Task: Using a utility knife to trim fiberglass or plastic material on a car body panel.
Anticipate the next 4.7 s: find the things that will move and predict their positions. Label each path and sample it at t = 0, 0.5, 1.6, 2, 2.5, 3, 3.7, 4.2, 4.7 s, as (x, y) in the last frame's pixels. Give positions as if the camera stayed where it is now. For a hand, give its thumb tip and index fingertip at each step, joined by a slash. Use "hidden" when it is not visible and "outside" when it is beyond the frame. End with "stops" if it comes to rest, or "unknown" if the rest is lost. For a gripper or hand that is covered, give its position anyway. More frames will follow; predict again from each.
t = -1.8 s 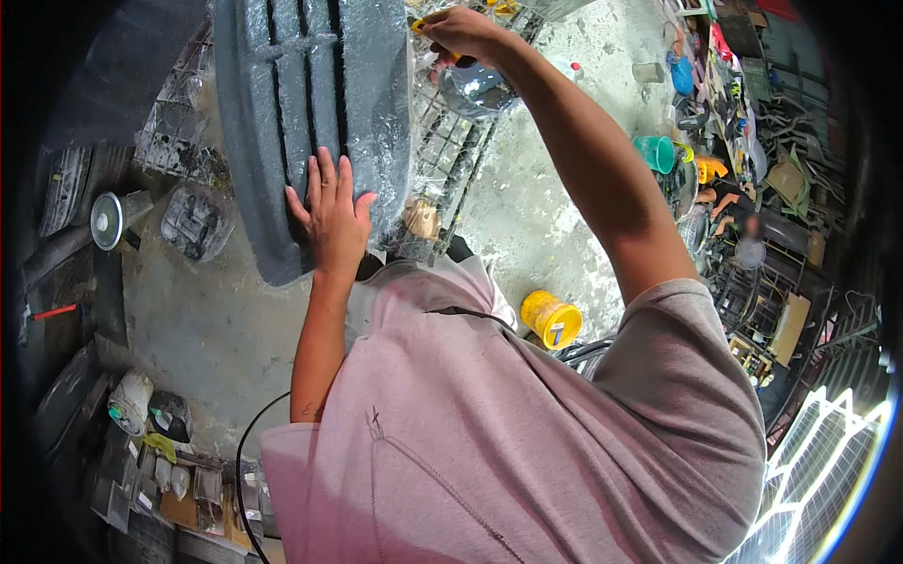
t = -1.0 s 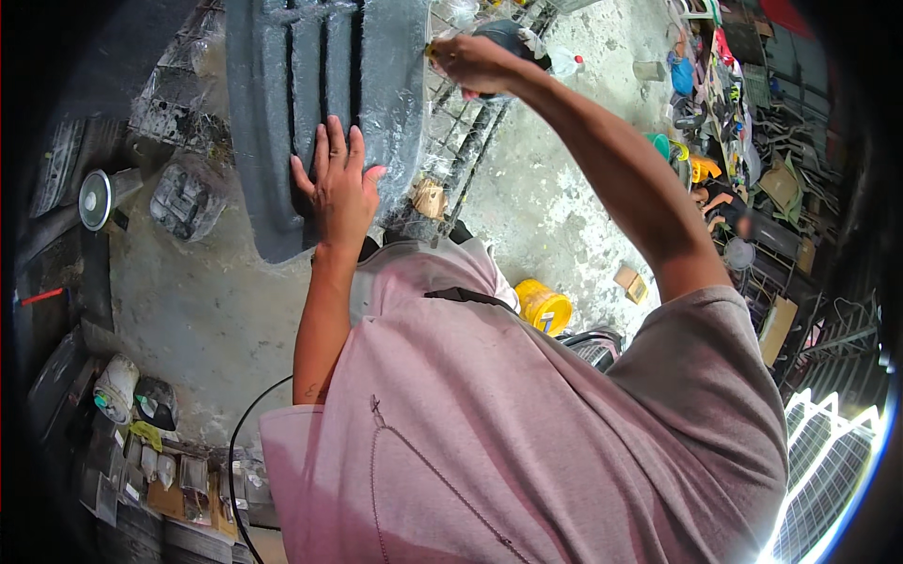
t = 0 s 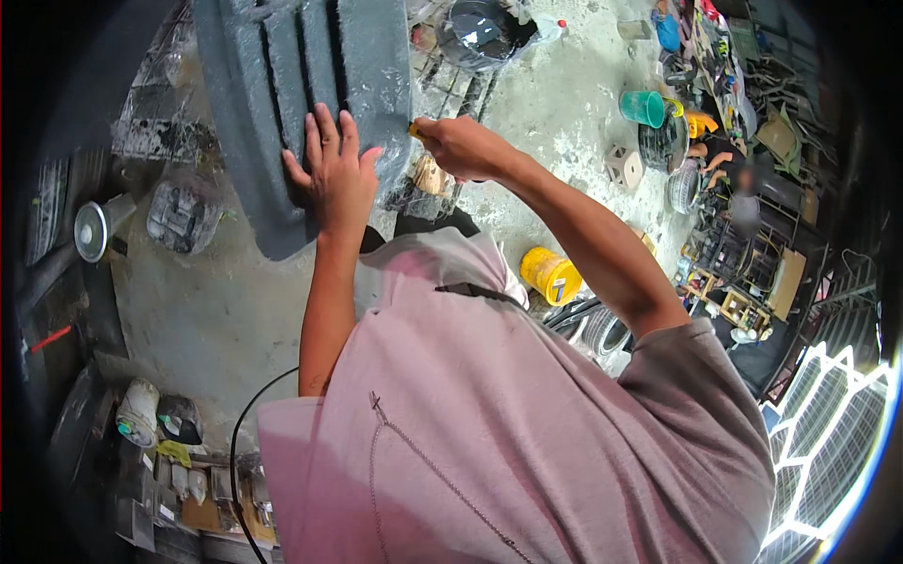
yellow and black utility knife: (420, 133) (417, 131) (400, 157) (465, 78) (492, 40) (470, 115) (431, 165) (436, 158) (446, 164)
gray louvered fiberglass panel: (302, 28) (296, 27) (281, 32) (283, 25) (293, 24) (291, 36) (293, 75) (315, 99) (314, 86)
left hand: (376, 148)/(345, 114) (369, 150)/(337, 114) (335, 140)/(300, 108) (336, 143)/(302, 109) (368, 154)/(339, 119) (360, 162)/(344, 137) (289, 250)/(290, 252) (251, 191)/(207, 189) (348, 138)/(343, 119)
right hand: (426, 132)/(414, 127) (434, 149)/(420, 146) (399, 176)/(399, 165) (470, 86)/(468, 74) (491, 53)/(480, 41) (473, 111)/(452, 99) (432, 165)/(415, 143) (437, 160)/(426, 148) (432, 156)/(431, 156)

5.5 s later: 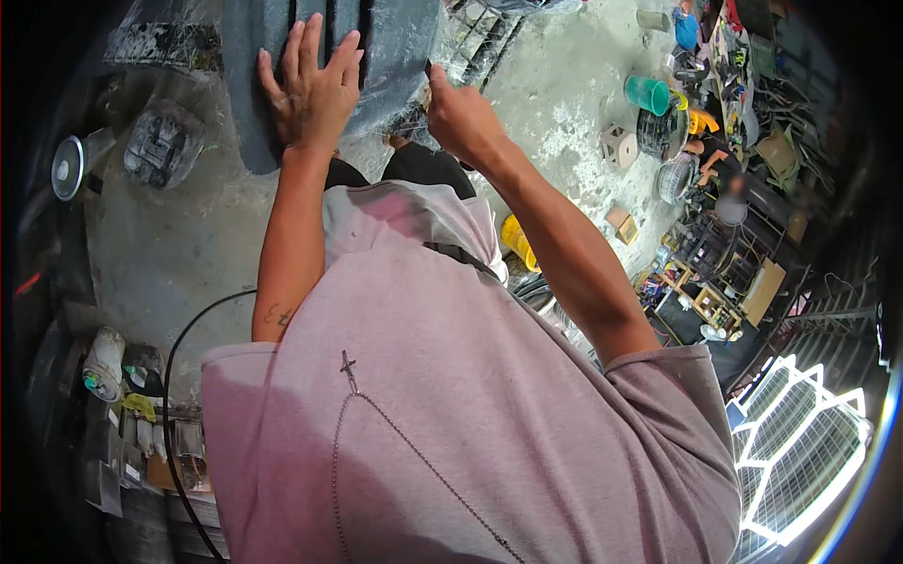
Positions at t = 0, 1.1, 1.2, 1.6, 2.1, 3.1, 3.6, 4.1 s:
yellow and black utility knife: (433, 87) (534, 69) (540, 69) (494, 81) (496, 104) (533, 81) (530, 73) (531, 52)
gray louvered fiberglass panel: (333, 21) outside outside outside outside outside outside outside
left hand: (357, 55)/(355, 36) (278, 141)/(232, 128) (233, 157)/(199, 157) (258, 154)/(259, 131) (278, 166)/(281, 139) (346, 132)/(302, 130) (449, 124)/(432, 63) (446, 118)/(437, 63)
right hand: (436, 103)/(437, 73) (518, 63)/(516, 63) (515, 63)/(519, 64) (470, 80)/(478, 79) (480, 92)/(475, 95) (532, 80)/(524, 79) (525, 76)/(528, 80) (528, 50)/(526, 53)

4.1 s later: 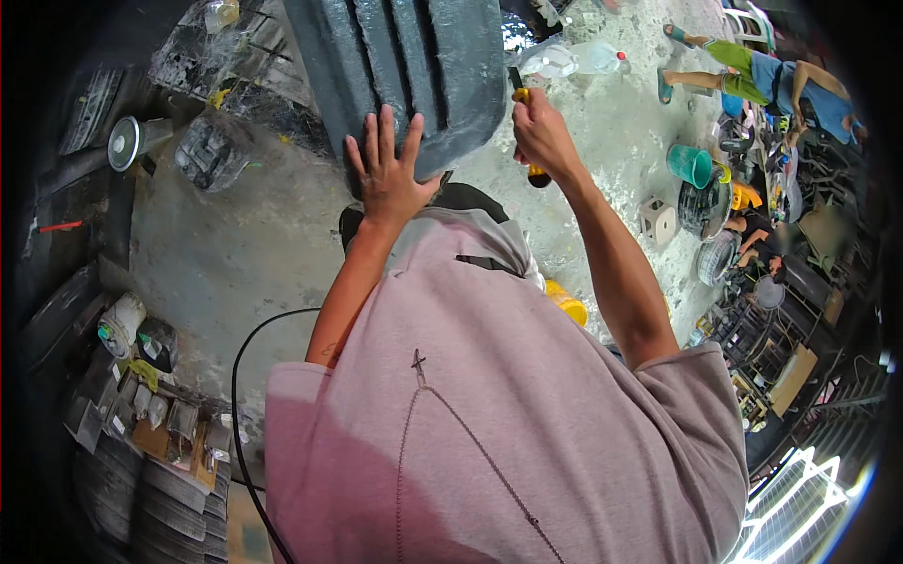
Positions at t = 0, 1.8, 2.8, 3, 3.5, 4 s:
yellow and black utility knife: (523, 106) (576, 151) (550, 218) (526, 270) (453, 313) (513, 216)
gray louvered fiberglass panel: (395, 35) (384, 84) outside stops
left hand: (438, 173)/(422, 116) (452, 169)/(452, 111) (227, 199)/(205, 192) (272, 150)/(261, 138) (237, 260)/(238, 260) (260, 190)/(248, 178)
right hand: (518, 103)/(520, 108) (573, 165)/(575, 157) (547, 221)/(550, 210) (519, 268)/(523, 261) (447, 313)/(451, 311) (518, 207)/(513, 195)

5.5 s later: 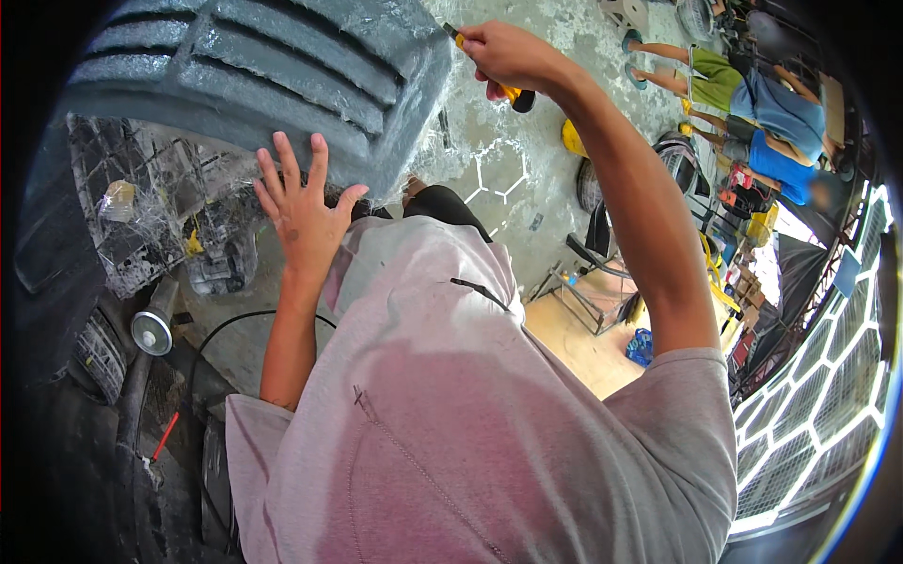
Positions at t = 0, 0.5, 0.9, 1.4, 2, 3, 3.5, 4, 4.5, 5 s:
yellow and black utility knife: (487, 68) (490, 83) (491, 92) (484, 95) (459, 143) (466, 117) (454, 126) (435, 150) (450, 138) (436, 155)
gray louvered fiberglass panel: (233, 49) (234, 53) (239, 50) (238, 51) (238, 51) (231, 58) (232, 61) (232, 53) (226, 58) (214, 57)
right hand: (464, 46)/(454, 48) (468, 57)/(455, 54) (473, 66)/(460, 65) (465, 73)/(469, 82) (451, 121)/(448, 132) (458, 91)/(448, 101) (452, 105)/(458, 109) (436, 141)/(440, 139) (442, 116)/(431, 119) (433, 136)/(420, 123)

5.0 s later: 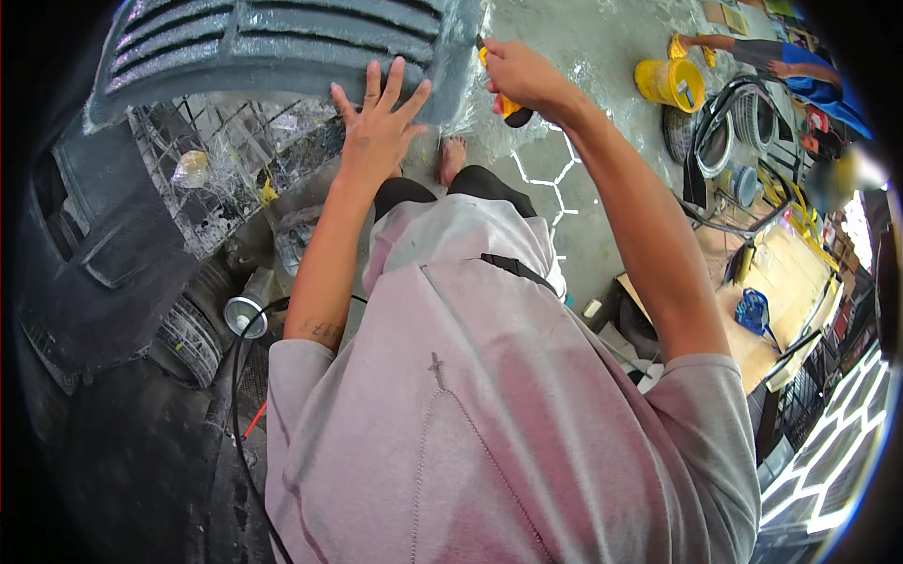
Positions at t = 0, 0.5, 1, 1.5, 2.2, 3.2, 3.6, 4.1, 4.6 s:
yellow and black utility knife: (497, 82) (481, 111) (483, 117) (469, 103) (449, 158) (582, 198) (582, 208) (583, 224) (568, 247)
translucent fiberglass offcut strip: hidden hidden hidden hidden hidden hidden (514, 151) (321, 244) (210, 160)
left hand: (421, 125)/(431, 85) (428, 122)/(438, 86) (421, 123)/(436, 84) (416, 117)/(431, 82) (419, 125)/(428, 82) (447, 100)/(444, 92) (486, 158)/(484, 155) (313, 265)/(308, 258) (243, 167)/(231, 164)
right hand: (487, 62)/(474, 57) (480, 103)/(479, 81) (486, 113)/(484, 92) (472, 122)/(479, 106) (451, 179)/(466, 150) (575, 196)/(577, 200) (577, 202)/(575, 207) (579, 215)/(575, 222) (568, 234)/(564, 237)

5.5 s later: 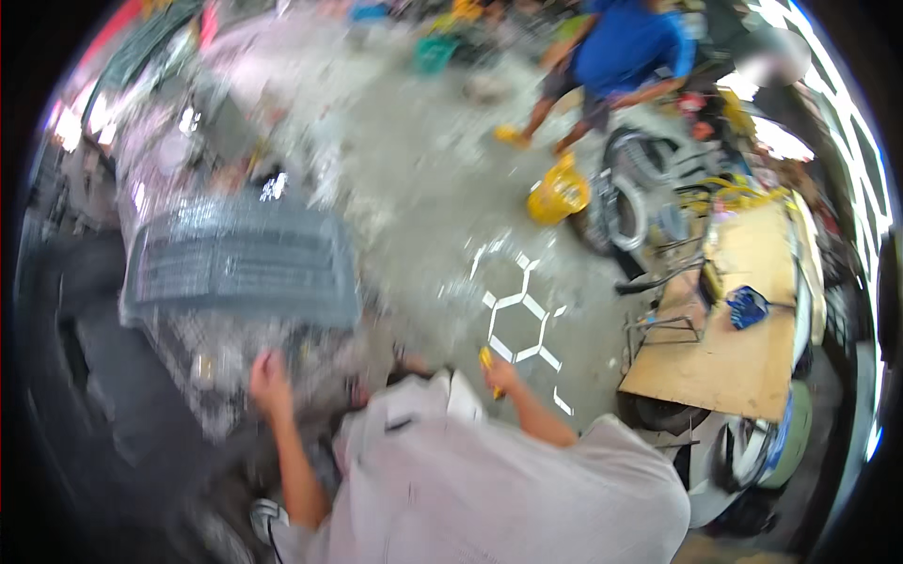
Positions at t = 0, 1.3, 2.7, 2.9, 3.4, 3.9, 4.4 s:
yellow and black utility knife: (490, 368) (359, 318) (358, 319) (350, 330) (413, 352) (405, 351) (367, 350)
left hand: (274, 356)/(265, 350) (356, 325)/(355, 326) (322, 328)/(320, 293) (322, 328)/(321, 292) (343, 324)/(329, 293) (349, 326)/(347, 299) (346, 320)/(346, 297)
right hand: (482, 367)/(488, 367) (360, 323)/(357, 316) (348, 324)/(345, 317) (344, 333)/(336, 324) (408, 345)/(412, 345) (397, 349)/(397, 349) (360, 354)/(363, 342)

